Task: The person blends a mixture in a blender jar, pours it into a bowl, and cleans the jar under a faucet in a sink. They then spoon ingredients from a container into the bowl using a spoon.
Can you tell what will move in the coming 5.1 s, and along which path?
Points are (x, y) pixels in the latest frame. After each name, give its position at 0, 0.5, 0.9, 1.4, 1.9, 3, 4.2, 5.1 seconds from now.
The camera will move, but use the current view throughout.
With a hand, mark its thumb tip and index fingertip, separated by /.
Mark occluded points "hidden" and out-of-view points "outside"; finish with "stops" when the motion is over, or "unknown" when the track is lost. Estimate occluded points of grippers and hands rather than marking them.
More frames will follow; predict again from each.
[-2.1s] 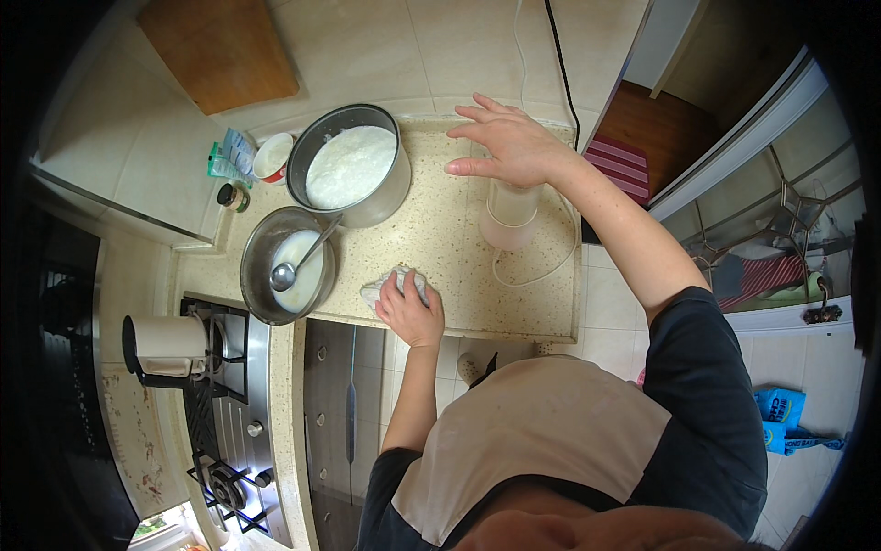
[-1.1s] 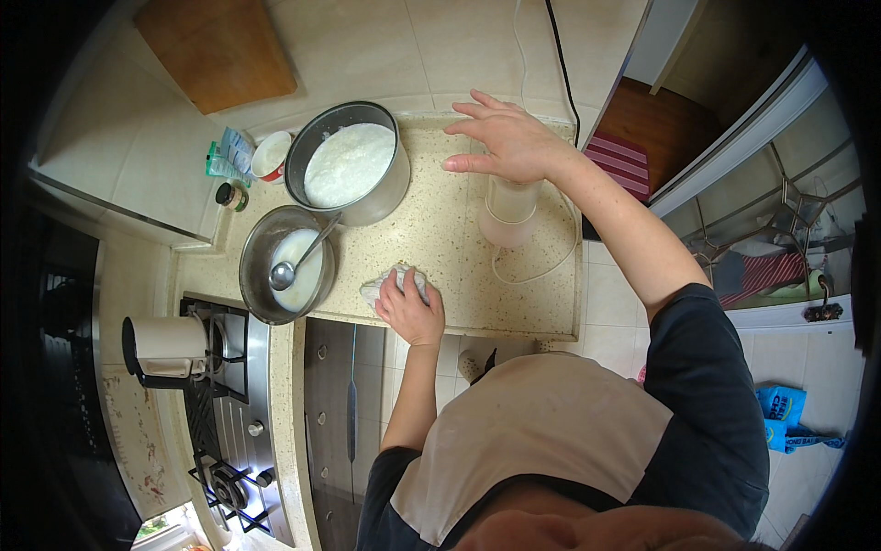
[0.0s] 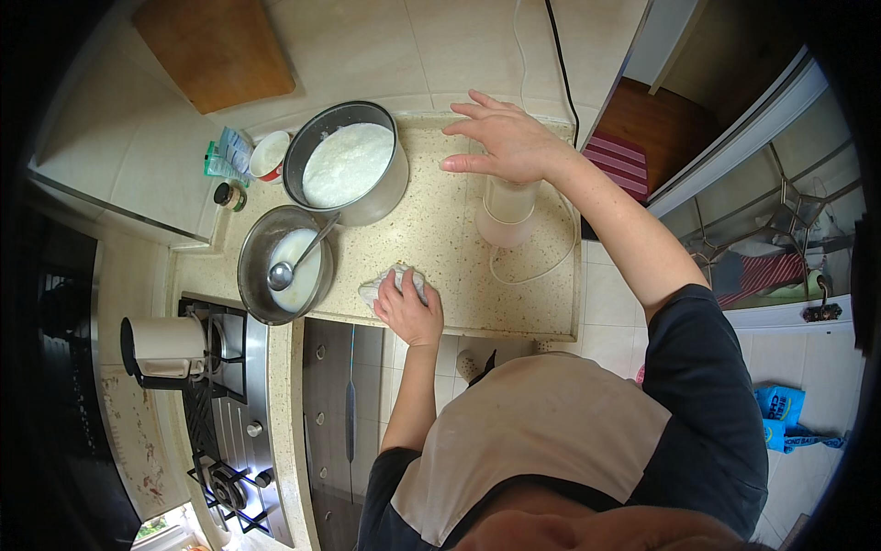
clear blender jar with grey blade lid: hidden hidden hidden hidden hidden (514, 194) (561, 136) (566, 187)

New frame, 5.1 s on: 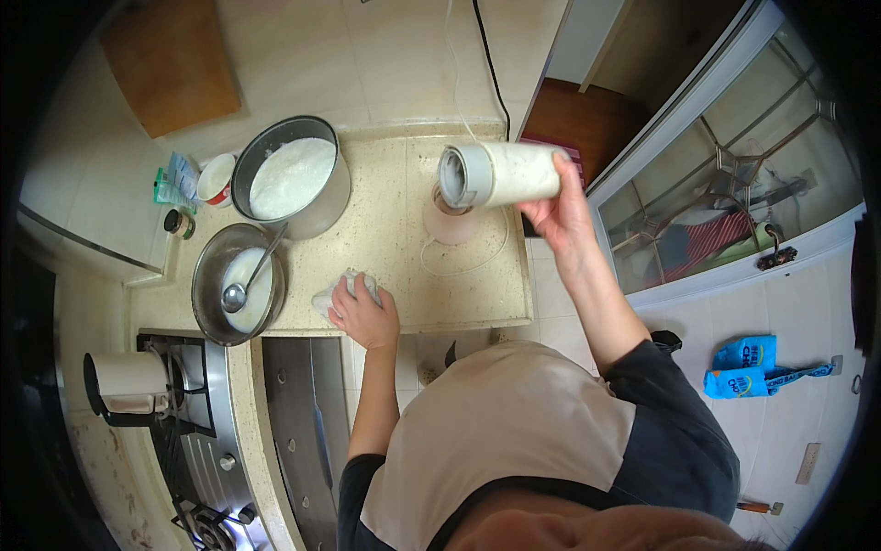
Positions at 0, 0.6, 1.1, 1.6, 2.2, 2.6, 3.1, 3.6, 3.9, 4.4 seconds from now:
clear blender jar with grey blade lid: (504, 174) (476, 166) (463, 174) (465, 181) (464, 187) (461, 189) (455, 190) stops
white and green cleaning cloth: (343, 293) (344, 294) (344, 293) (344, 292) (344, 292) (344, 293) (344, 292) (421, 291) (342, 270) (376, 282)
left hand: (381, 292)/(361, 276) (381, 291)/(362, 275) (381, 291)/(362, 276) (381, 291)/(361, 275) (381, 290)/(361, 275) (381, 290)/(362, 275) (380, 290)/(361, 275) (436, 310)/(438, 289) (360, 284)/(353, 268) (403, 299)/(395, 279)
right hand: (554, 151)/(531, 153) (471, 157)/(494, 115) (467, 189)/(446, 137) (454, 188)/(445, 140) (468, 194)/(441, 141) (484, 195)/(449, 146) (450, 189)/(437, 135) (413, 176)/(403, 134) stops

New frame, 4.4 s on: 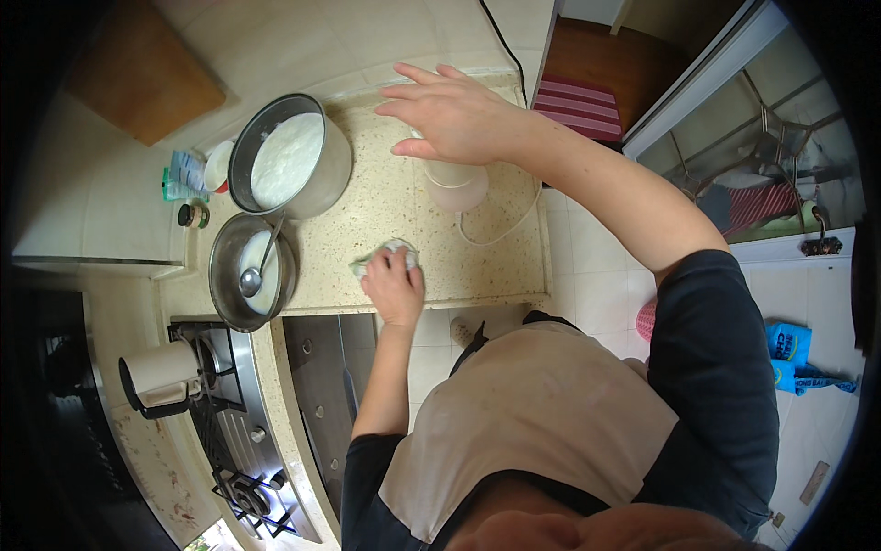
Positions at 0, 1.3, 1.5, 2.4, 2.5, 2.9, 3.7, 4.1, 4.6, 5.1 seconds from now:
clear blender jar with grey blade lid: (449, 165) (457, 176) (458, 182) (454, 185) (451, 181) (458, 174) (459, 165) (471, 168) (464, 169) (461, 163)
white and green cleaning cloth: (383, 256) (394, 254) (393, 253) (453, 257) (453, 257) (453, 257) (453, 257) (513, 202) (564, 157) (431, 95)
left hand: (415, 270)/(405, 250) (404, 268)/(395, 252) (404, 266)/(393, 251) (400, 183)/(371, 162) (411, 157)/(375, 135) (431, 117)/(419, 142) (428, 110)/(423, 142) (441, 100)/(430, 128) (424, 126)/(422, 150) (420, 131)/(418, 149)
right hand: (400, 150)/(388, 107) (403, 166)/(372, 138) (402, 170)/(370, 143) (379, 170)/(354, 141) (374, 146)/(346, 129) (432, 47)/(400, 50) (456, 322)/(444, 324) (431, 313)/(425, 314) (579, 152)/(560, 147) (432, 137)/(417, 137)

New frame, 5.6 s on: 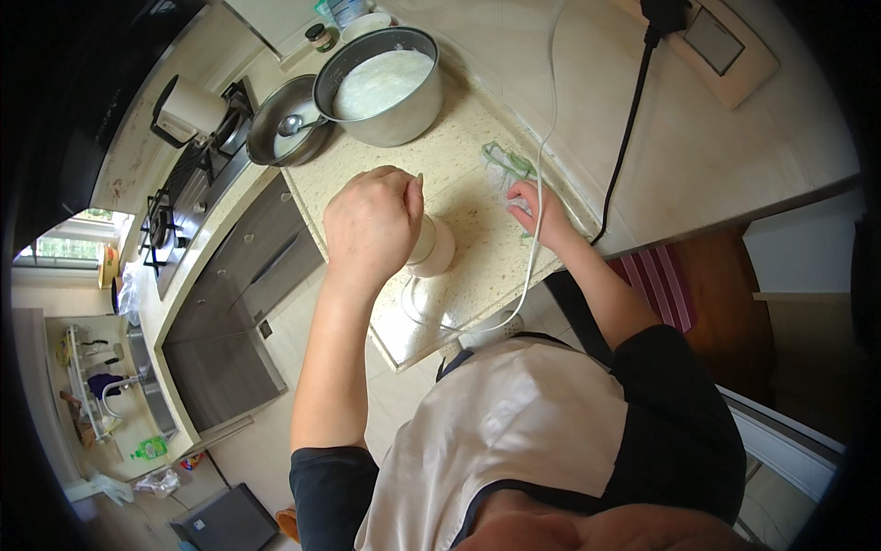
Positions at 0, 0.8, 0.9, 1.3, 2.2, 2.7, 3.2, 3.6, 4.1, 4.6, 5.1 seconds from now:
left hand: (418, 181)/(408, 194) (410, 171)/(400, 186) (410, 170)/(403, 177) (409, 169)/(402, 176) (411, 168)/(402, 177) (414, 167)/(403, 184) (412, 169)/(401, 186) (418, 167)/(406, 187) (427, 168)/(414, 184) (424, 168)/(412, 188) (416, 166)/(407, 187)

